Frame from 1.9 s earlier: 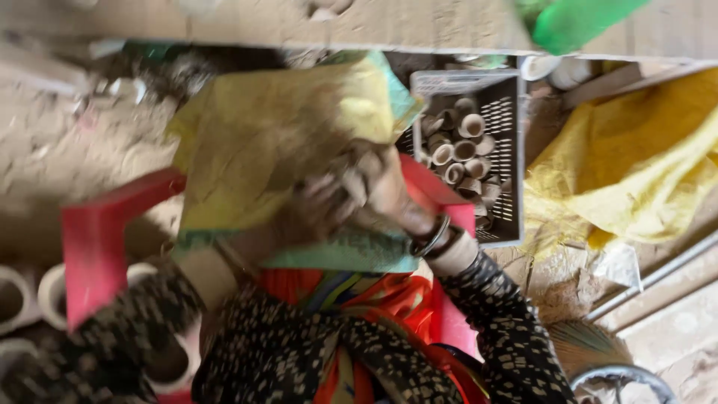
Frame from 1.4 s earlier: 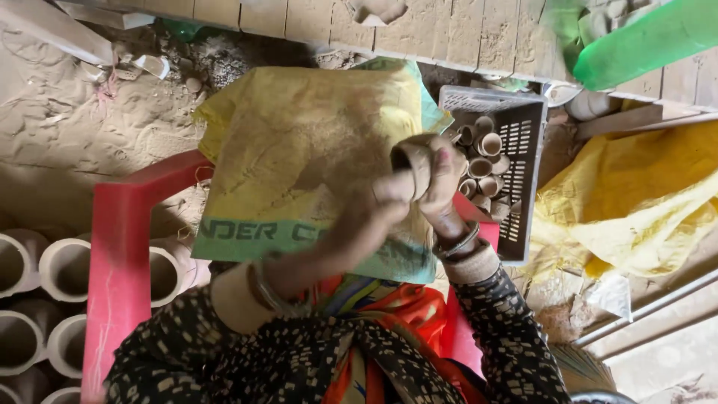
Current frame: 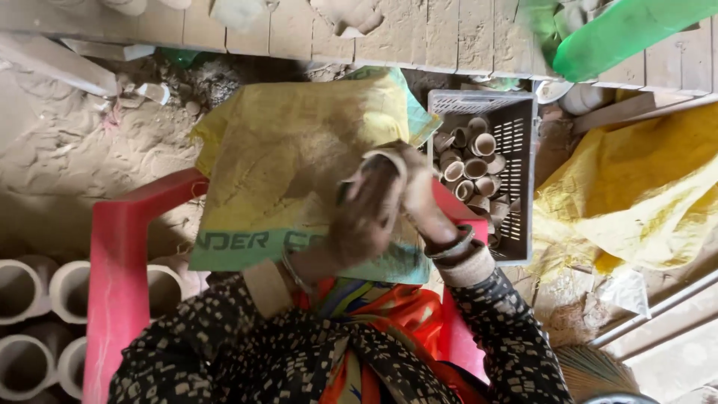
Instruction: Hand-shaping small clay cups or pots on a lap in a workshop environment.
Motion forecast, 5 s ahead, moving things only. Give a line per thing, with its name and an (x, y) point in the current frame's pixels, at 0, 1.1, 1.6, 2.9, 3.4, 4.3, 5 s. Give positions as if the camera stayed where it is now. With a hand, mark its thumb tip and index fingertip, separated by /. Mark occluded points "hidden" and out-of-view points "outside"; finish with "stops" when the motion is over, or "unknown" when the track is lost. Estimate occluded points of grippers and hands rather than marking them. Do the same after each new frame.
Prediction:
small ribbed clay cup: (393, 166) (430, 157) (413, 127) (388, 161) (389, 149) hidden hidden
flat piece of sandpaper: (379, 180) (356, 155) (281, 157) (349, 168) (334, 167) (323, 159) (330, 163)
left hand: (395, 198)/(395, 166) (343, 169)/(348, 151) (265, 149)/(277, 130) (326, 186)/(335, 163) (305, 175)/(331, 143) (375, 171)/(354, 122) (375, 179)/(359, 132)
right hand: (391, 154)/(381, 146) (423, 146)/(416, 140) (410, 139)/(408, 108) (379, 196)/(410, 129) (417, 173)/(406, 153) (380, 190)/(373, 184) (381, 189)/(370, 173)

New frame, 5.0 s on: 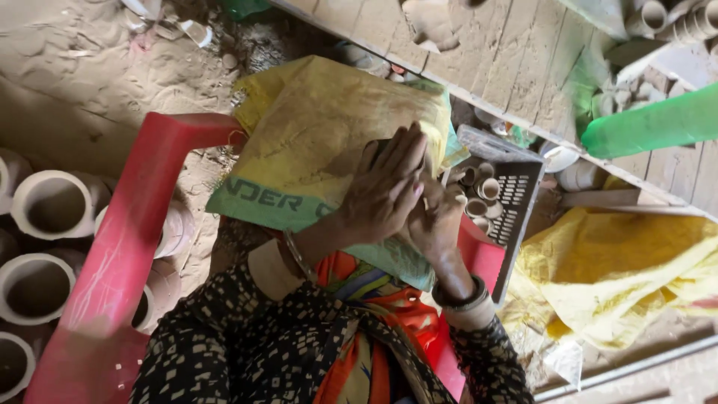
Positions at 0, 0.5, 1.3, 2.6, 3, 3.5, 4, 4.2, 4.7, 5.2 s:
small ribbed clay cup: hidden (400, 182) (401, 177) (384, 190) (397, 177) (401, 179) (405, 180) (406, 181) (407, 179) (418, 172)
flat piece of sandpaper: (381, 157) (379, 154) (378, 164) (360, 183) (367, 170) (364, 182) (375, 147) (362, 154) (377, 152) (371, 181)
left hand: (417, 186)/(420, 139) (411, 152)/(416, 114) (383, 131)/(403, 116) (377, 138)/(389, 130) (384, 143)/(399, 126) (422, 197)/(422, 148) (386, 132)/(386, 97) (360, 120)/(375, 100) (377, 137)/(403, 97) (423, 178)/(427, 136)
right hand: (411, 197)/(409, 179) (394, 202)/(390, 188) (395, 204)/(397, 185) (385, 217)/(382, 204) (394, 207)/(394, 192) (394, 209)/(394, 201) (392, 209)/(394, 201) (403, 209)/(407, 194) (403, 210)/(407, 190) (400, 206)/(402, 197)

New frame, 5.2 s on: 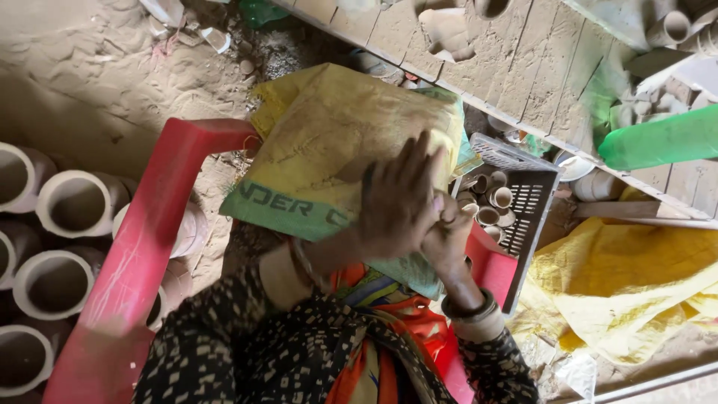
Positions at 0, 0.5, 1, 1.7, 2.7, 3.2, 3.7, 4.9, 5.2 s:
small ribbed clay cup: (427, 173) (438, 166) (431, 180) (409, 196) (458, 196) (452, 199) (447, 202) (417, 183) (438, 166)
flat piece of sandpaper: (379, 182) (384, 171) (390, 160) (392, 151) (399, 170) (431, 179) (422, 146) (393, 148) (392, 150)
left hand: (431, 179)/(436, 136) (426, 185)/(420, 143) (375, 124)/(408, 110) (436, 161)/(441, 115) (371, 129)/(423, 121) (483, 216)/(511, 171) (438, 161)/(451, 125) (412, 135)/(412, 91) (407, 158)/(407, 113)
right hand: (408, 207)/(410, 198) (421, 201)/(428, 187) (428, 209)/(435, 191) (411, 206)/(411, 197) (484, 180)/(463, 172) (496, 234)/(509, 191) (478, 202)/(451, 183) (405, 204)/(409, 195) (421, 190)/(425, 198)

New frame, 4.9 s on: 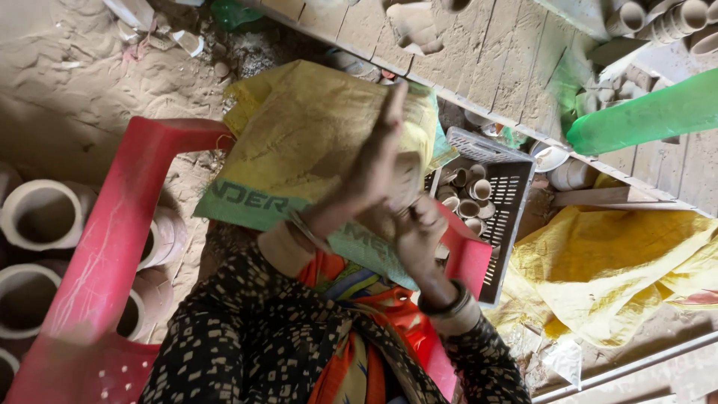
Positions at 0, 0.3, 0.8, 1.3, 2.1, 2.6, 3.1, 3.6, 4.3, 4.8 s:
small ribbed clay cup: (404, 180) (424, 162) (388, 195) (375, 199) (373, 205) (408, 183) (428, 163) (434, 169) (443, 184) (429, 190)
flat piece of sandpaper: (379, 146) (378, 148) (377, 150) (370, 152) (370, 160) (353, 142) (361, 153) (373, 180) (389, 171) (389, 168)
left hand: (396, 131)/(395, 90) (392, 155)/(391, 112) (382, 138)/(383, 103) (365, 135)/(375, 112) (358, 127)/(376, 107) (325, 103)/(343, 83) (334, 127)/(362, 106) (372, 180)/(383, 147) (434, 222)/(430, 175) (381, 167)/(399, 138)
right hand: (394, 201)/(397, 192) (408, 186)/(412, 194) (399, 207)/(404, 212) (383, 218)/(397, 225) (383, 219)/(385, 217) (422, 205)/(415, 183) (456, 179)/(445, 161) (459, 183)/(442, 159) (461, 183)/(447, 169) (463, 203)/(442, 173)

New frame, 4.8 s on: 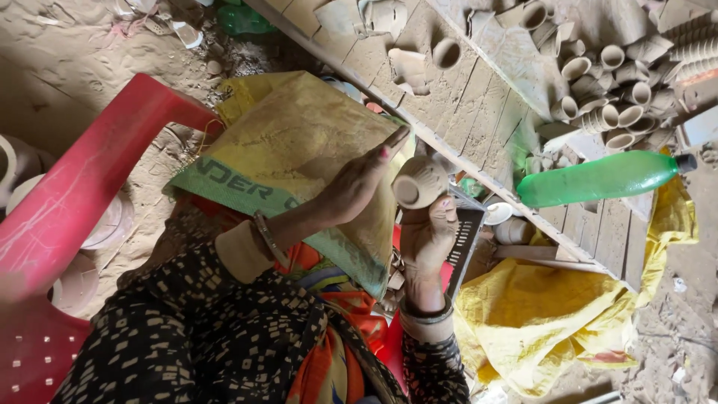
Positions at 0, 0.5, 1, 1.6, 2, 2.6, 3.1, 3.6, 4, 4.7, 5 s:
small ribbed clay cup: (420, 183) (405, 177) (401, 185) (400, 193) (399, 199) (398, 210) (394, 209) (389, 208) (395, 202) (383, 209) (378, 212)
flat piece of sandpaper: (387, 157) (379, 157) (365, 182) (367, 164) (373, 167) (367, 154) (375, 174) (340, 121) (343, 127) (389, 189) (392, 196)
left hand: (383, 151)/(400, 134) (373, 156)/(396, 137) (363, 154)/(403, 152) (351, 149)/(379, 148) (365, 164)/(400, 146) (395, 223)/(416, 177) (392, 235)/(415, 197) (365, 149)/(386, 116) (357, 163)/(379, 119) (397, 249)/(432, 222) (402, 255)/(437, 228)
right hand: (448, 199)/(433, 172) (395, 200)/(404, 185) (374, 210)/(434, 177) (371, 205)/(428, 181) (358, 206)/(420, 180) (360, 204)/(398, 173) (363, 201)/(392, 166) (354, 212)/(389, 175) (358, 213)/(397, 174) (406, 223)/(399, 207) (413, 226)/(405, 209)

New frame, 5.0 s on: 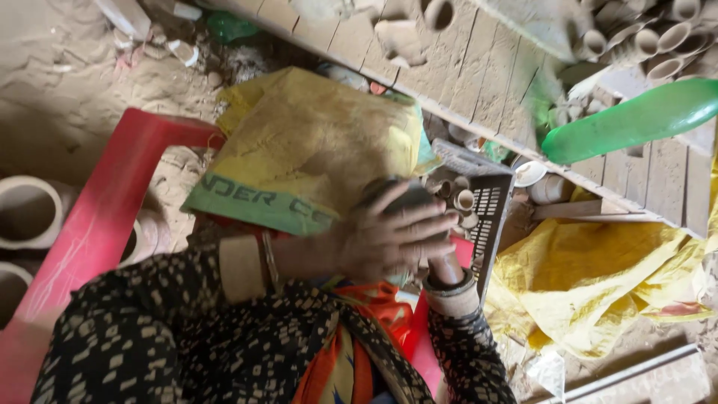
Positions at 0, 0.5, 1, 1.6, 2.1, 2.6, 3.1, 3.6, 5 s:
small ribbed clay cup: (390, 216) (383, 222) (401, 202) (410, 193) (418, 185) (417, 192) (415, 199) (413, 200) (425, 215)
flat piece of sandpaper: (398, 202) (365, 159) (342, 148) (401, 202) (349, 154) (379, 189) (378, 155) (390, 213) (359, 141)
left hand: (420, 259)/(451, 225) (387, 167)/(410, 133) (366, 180)/(380, 127) (427, 269)/(458, 243) (359, 193)/(391, 141) (421, 231)/(433, 187) (410, 216)/(428, 178) (394, 194)/(403, 153) (374, 150)/(395, 115)
right hand: (433, 217)/(423, 201) (366, 239)/(377, 193) (368, 219)/(399, 175) (376, 203)/(400, 161) (384, 203)/(415, 165) (387, 211)/(400, 174) (391, 201)/(406, 178) (382, 207)/(403, 179) (384, 221)/(420, 177)

